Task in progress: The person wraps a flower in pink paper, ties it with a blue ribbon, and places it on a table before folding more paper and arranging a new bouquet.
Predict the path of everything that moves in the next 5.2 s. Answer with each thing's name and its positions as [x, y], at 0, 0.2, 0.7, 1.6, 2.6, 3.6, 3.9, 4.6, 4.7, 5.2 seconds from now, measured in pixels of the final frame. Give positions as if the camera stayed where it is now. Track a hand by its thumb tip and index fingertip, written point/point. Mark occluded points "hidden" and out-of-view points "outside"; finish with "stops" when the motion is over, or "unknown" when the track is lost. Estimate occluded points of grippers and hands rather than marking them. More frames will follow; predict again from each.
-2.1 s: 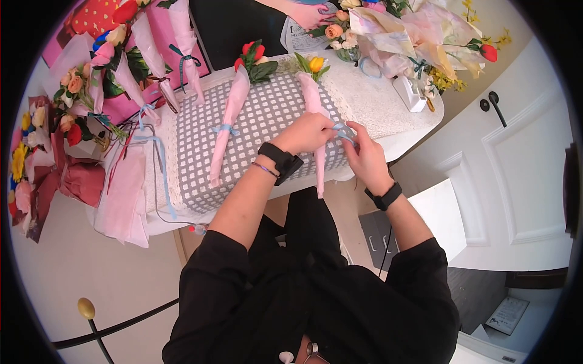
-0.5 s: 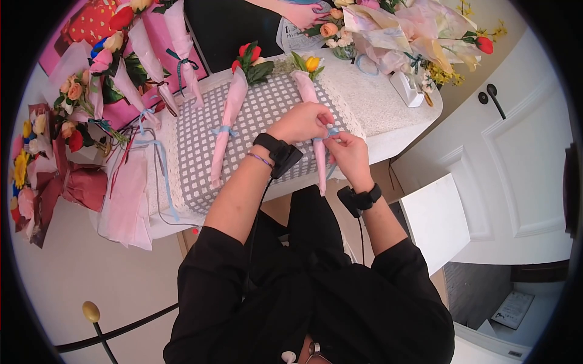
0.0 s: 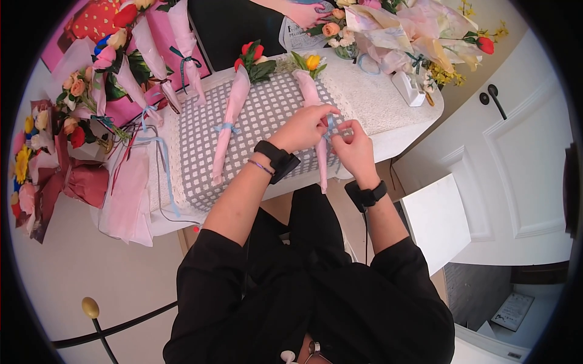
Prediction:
light blue ribbon: [330, 130] [329, 130] [328, 132] [315, 136] [316, 137] [310, 142] [308, 139] [315, 140] [317, 140] [309, 138]
left hand: [321, 128]/[337, 114] [322, 129]/[337, 112] [321, 129]/[337, 107] [304, 134]/[317, 110] [299, 136]/[307, 131] [306, 133]/[305, 136] [292, 139]/[290, 138] [303, 137]/[303, 131] [303, 133]/[304, 125] [298, 134]/[301, 124]
right hand: [336, 136]/[336, 129] [335, 135]/[334, 123] [345, 132]/[346, 131] [358, 143]/[362, 136] [338, 144]/[336, 142] [332, 140]/[336, 140] [336, 147]/[340, 147] [349, 136]/[349, 130] [339, 139]/[341, 132] [305, 143]/[317, 140]

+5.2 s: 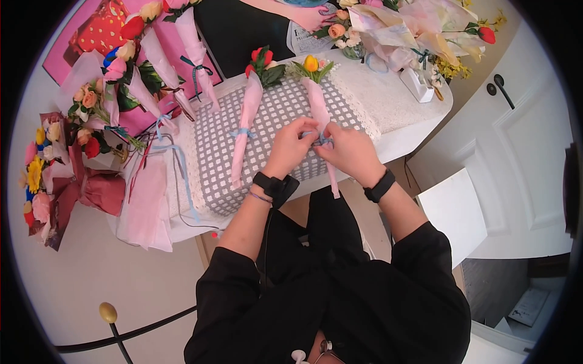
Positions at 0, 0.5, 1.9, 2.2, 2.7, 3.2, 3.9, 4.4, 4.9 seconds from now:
yellow tulip bouquet in pink paper: [318, 104] [318, 104] [318, 104] [318, 104] [318, 104] [318, 104] [318, 104] [316, 104] [325, 79]
left hand: [313, 136]/[316, 126] [312, 132]/[312, 128] [311, 137]/[310, 129] [310, 136]/[311, 137] [311, 137]/[309, 135] [310, 137]/[309, 136] [307, 137]/[306, 140] [302, 144]/[297, 133] [257, 132]/[239, 123]
right hand: [321, 144]/[332, 140] [324, 156]/[321, 150] [326, 162]/[342, 164] [316, 154]/[331, 155] [319, 160]/[329, 145] [337, 148]/[339, 150] [361, 148]/[363, 149] [310, 122]/[333, 121] [320, 109]/[332, 99]

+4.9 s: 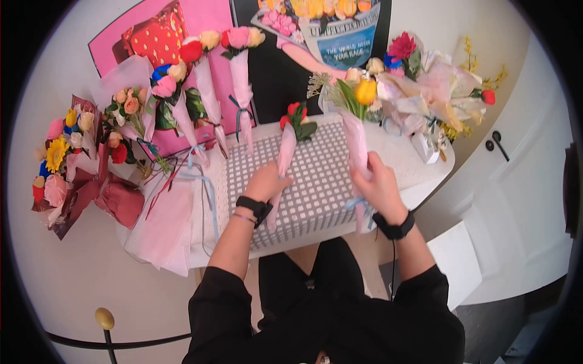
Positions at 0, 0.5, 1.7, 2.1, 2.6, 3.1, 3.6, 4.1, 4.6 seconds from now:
yellow tulip bouquet in pink paper: [356, 144] [344, 91] [294, 72] stops
red and cream rose bouquet in pink paper: [286, 153] [275, 159] [259, 163] [258, 164] [257, 164] [257, 164] [256, 167] [284, 166] [317, 165]
light blue ribbon: [359, 201] [340, 154] [297, 117] stops
light blue ribbon: [274, 187] [270, 196] [266, 204] [266, 204] [266, 205] [269, 204] [267, 201] [288, 216] [303, 208]
left hand: [290, 181]/[274, 170] [279, 195]/[269, 182] [271, 201]/[261, 186] [271, 201]/[262, 188] [271, 202]/[261, 188] [272, 204]/[261, 188] [272, 202]/[258, 180] [297, 217]/[282, 196] [311, 223]/[296, 196]
right hand: [354, 170]/[363, 162] [335, 118]/[344, 110] [292, 90]/[300, 88] [295, 87]/[306, 87] [292, 92]/[302, 93] [383, 319]/[350, 323] [349, 300]/[322, 294] [282, 204]/[280, 192] [303, 187]/[301, 180]

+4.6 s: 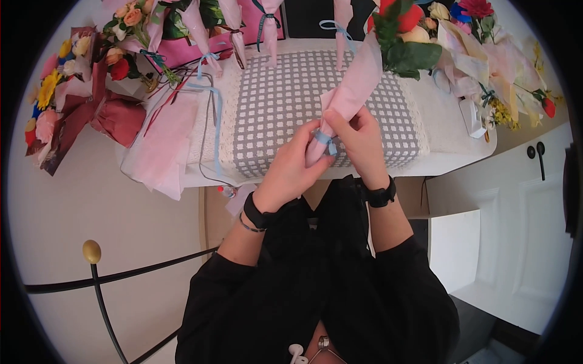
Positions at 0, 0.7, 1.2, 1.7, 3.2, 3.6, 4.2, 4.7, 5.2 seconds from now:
red and cream rose bouquet in pink paper: [353, 91] [331, 103] [334, 102] [332, 99] [321, 116] stops
light blue ribbon: [324, 139] [324, 139] [326, 140] [325, 137] [323, 150] [321, 155] [324, 148] [324, 147] [318, 146]
left hand: [331, 161]/[319, 122] [328, 148]/[331, 137] [326, 151]/[324, 135] [322, 146]/[322, 133] [314, 156]/[314, 151] [311, 156]/[308, 156] [316, 147]/[313, 143] [314, 152]/[314, 147] [301, 148]/[299, 145]
right hand: [331, 112]/[329, 104] [339, 140]/[341, 134] [347, 138]/[350, 136] [340, 142]/[346, 133] [322, 166]/[331, 148] [324, 162]/[326, 151] [321, 157]/[326, 149] [327, 156]/[331, 154] [334, 152]/[335, 152]

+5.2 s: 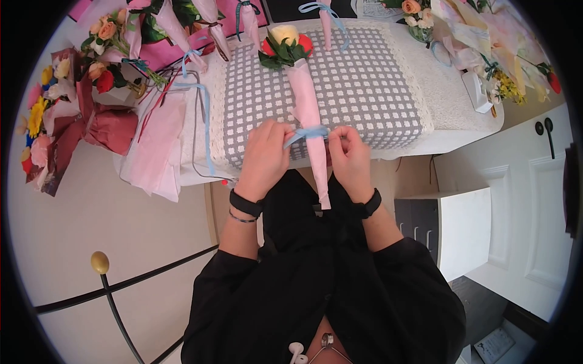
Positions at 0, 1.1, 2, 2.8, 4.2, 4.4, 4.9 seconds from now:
red and cream rose bouquet in pink paper: [306, 100] [303, 101] [300, 108] [295, 113] [356, 127] [354, 123] [356, 114]
light blue ribbon: [311, 133] [302, 140] [301, 146] [398, 91] [451, 95] stops
left hand: [292, 136]/[289, 134] [310, 163]/[325, 159] [302, 157]/[319, 158] [302, 166]/[309, 158] [292, 158]/[288, 140] [288, 142]/[283, 137] [321, 141]/[315, 124]
right hand: [328, 138]/[330, 137] [321, 150]/[331, 151] [323, 148]/[323, 153] [418, 91]/[421, 88] [386, 109]/[359, 100] [394, 111]/[372, 96] [392, 103]/[375, 90]

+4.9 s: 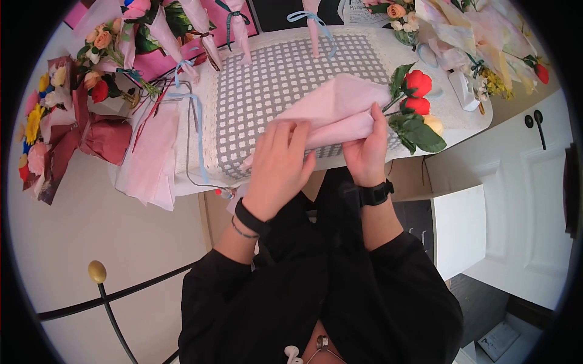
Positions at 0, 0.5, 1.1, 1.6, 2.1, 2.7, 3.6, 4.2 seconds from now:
red and cream rose bouquet in pink paper: [343, 118] [339, 93] [364, 93] [364, 99] [364, 97] [362, 105] [355, 102] [360, 92]
left hand: [310, 146]/[304, 129] [298, 115]/[298, 103] [302, 119]/[299, 105] [310, 114]/[306, 94] [305, 116]/[297, 103] [311, 125]/[305, 111] [307, 112]/[303, 100] [319, 113]/[314, 99]
right hand: [378, 105]/[362, 94] [344, 148]/[348, 137] [336, 107]/[335, 102] [335, 105]/[333, 95] [336, 107]/[333, 99] [318, 111]/[321, 107] [335, 123]/[336, 113] [328, 98]/[328, 94]

